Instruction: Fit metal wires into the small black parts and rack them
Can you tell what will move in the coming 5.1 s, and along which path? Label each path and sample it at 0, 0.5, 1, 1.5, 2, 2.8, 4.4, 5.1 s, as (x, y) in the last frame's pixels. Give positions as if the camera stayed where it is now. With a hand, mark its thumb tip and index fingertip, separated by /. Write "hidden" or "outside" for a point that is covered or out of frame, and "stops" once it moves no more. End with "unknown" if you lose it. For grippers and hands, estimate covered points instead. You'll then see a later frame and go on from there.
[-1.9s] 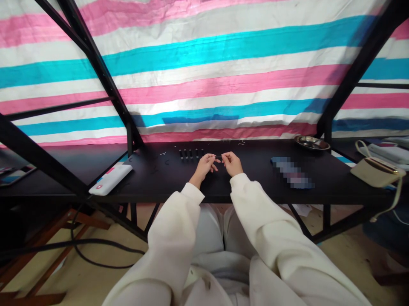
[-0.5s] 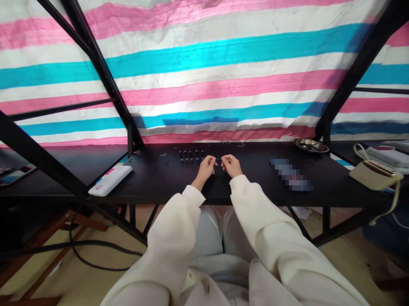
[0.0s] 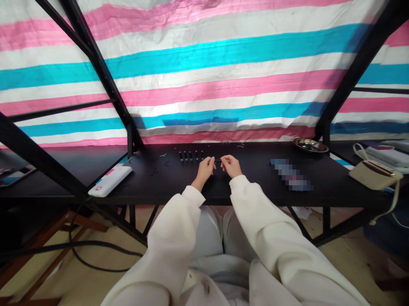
small black part: (218, 160) (218, 161) (218, 161) (224, 154) (215, 159) (224, 158) (240, 153) (243, 149)
left hand: (215, 158)/(214, 165) (214, 157)/(213, 167) (213, 157)/(213, 165) (209, 155)/(210, 162) (216, 158)/(214, 163) (214, 160)/(214, 164) (206, 161)/(206, 159) (205, 157)/(202, 151)
right hand: (221, 157)/(222, 161) (221, 157)/(222, 161) (222, 157)/(223, 161) (229, 154)/(228, 154) (216, 165)/(216, 164) (223, 160)/(224, 162) (238, 164)/(239, 162) (224, 167)/(221, 168)

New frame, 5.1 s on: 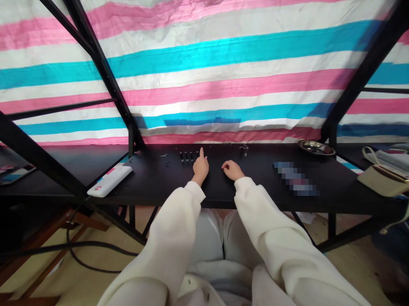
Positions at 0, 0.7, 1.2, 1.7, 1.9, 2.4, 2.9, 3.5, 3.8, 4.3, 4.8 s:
small black part: (204, 156) (221, 161) (222, 160) (222, 160) (222, 160) (222, 160) (220, 160) (221, 161) (222, 161) (235, 157) (242, 152)
left hand: (206, 158)/(203, 152) (219, 161)/(217, 162) (218, 160)/(217, 161) (218, 160)/(217, 160) (218, 160)/(217, 161) (218, 160)/(216, 161) (219, 162)/(217, 163) (219, 163)/(220, 161) (220, 164)/(221, 162) (218, 165)/(220, 165) (217, 167)/(219, 168)
right hand: (226, 169)/(223, 169) (224, 158)/(225, 160) (225, 157)/(226, 159) (226, 157)/(226, 159) (226, 157)/(226, 159) (226, 157)/(227, 158) (224, 159)/(226, 160) (219, 166)/(222, 167) (219, 167)/(222, 168) (233, 156)/(235, 159) (242, 155)/(243, 154)

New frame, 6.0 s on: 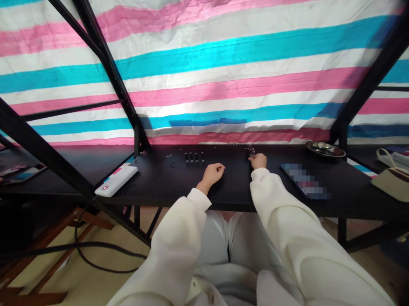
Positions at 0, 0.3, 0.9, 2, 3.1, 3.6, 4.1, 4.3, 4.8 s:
small black part: (203, 156) (203, 156) (201, 156) (230, 166) (230, 165) (238, 160) (247, 155) (247, 154) (252, 158)
left hand: (223, 168)/(225, 170) (217, 164)/(214, 158) (208, 162)/(198, 150) (228, 164)/(227, 169) (230, 165)/(228, 165) (226, 161)/(225, 161) (224, 164)/(224, 164) stops
right hand: (250, 159)/(252, 158) (249, 161)/(254, 160) (235, 169)/(238, 171) (231, 164)/(232, 164) (231, 166)/(231, 167) (234, 164)/(236, 165) (247, 159)/(247, 160) (247, 159)/(247, 160) (250, 161)/(252, 162)

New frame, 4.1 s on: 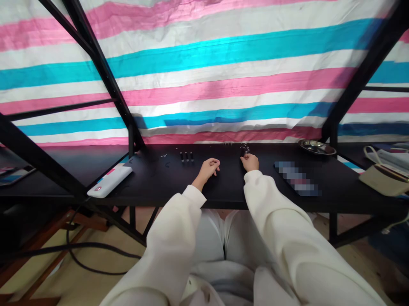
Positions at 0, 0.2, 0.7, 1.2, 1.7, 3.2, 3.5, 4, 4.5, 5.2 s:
small black part: (192, 156) (192, 156) (192, 156) (192, 156) (191, 156) (230, 159) (225, 163) (225, 164) (227, 167) (243, 156)
left hand: (220, 163)/(220, 163) (220, 164)/(220, 164) (220, 164)/(220, 165) (199, 160)/(194, 155) (201, 156)/(189, 155) (217, 160)/(216, 160) (224, 167)/(224, 165) (225, 168)/(223, 167) (225, 170)/(225, 167) (222, 164)/(221, 165)
right hand: (242, 158)/(242, 159) (242, 158)/(242, 159) (245, 160)/(247, 160) (245, 163)/(248, 163) (241, 164)/(243, 167) (233, 158)/(234, 160) (228, 166)/(227, 166) (226, 167)/(229, 170) (224, 173)/(225, 173) (242, 159)/(242, 159)

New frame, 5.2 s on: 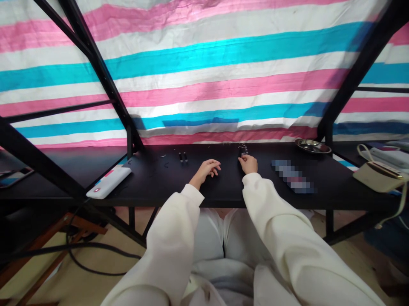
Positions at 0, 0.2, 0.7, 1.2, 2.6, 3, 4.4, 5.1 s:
small black part: (185, 157) (185, 157) (185, 157) (185, 157) (185, 157) (187, 156) (222, 166) (222, 163)
left hand: (220, 164)/(219, 165) (220, 164)/(220, 165) (211, 160)/(212, 161) (190, 160)/(187, 156) (197, 160)/(192, 154) (198, 159)/(191, 152) (221, 166)/(217, 164) (219, 164)/(216, 163)
right hand: (240, 159)/(240, 159) (240, 159)/(241, 160) (244, 162)/(245, 162) (245, 163)/(245, 162) (235, 166)/(237, 169) (235, 166)/(237, 168) (226, 164)/(227, 165) (226, 164)/(227, 164)

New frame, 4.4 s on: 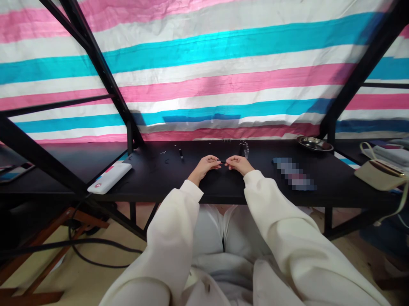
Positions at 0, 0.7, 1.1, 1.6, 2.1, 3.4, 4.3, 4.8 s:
small black part: (223, 162) (222, 160) (222, 159) (223, 157) (221, 160) (242, 155) (246, 159) (247, 158)
left hand: (221, 163)/(218, 161) (220, 161)/(217, 159) (216, 157)/(214, 158) (211, 156)/(208, 157) (222, 164)/(220, 162) (219, 160)/(219, 161) (219, 160)/(218, 161) (191, 155)/(179, 153)
right hand: (226, 161)/(227, 162) (226, 161)/(227, 161) (227, 159)/(229, 159) (228, 158)/(230, 159) (224, 166)/(223, 165) (239, 160)/(240, 160) (243, 162)/(247, 161) (242, 160)/(252, 158)

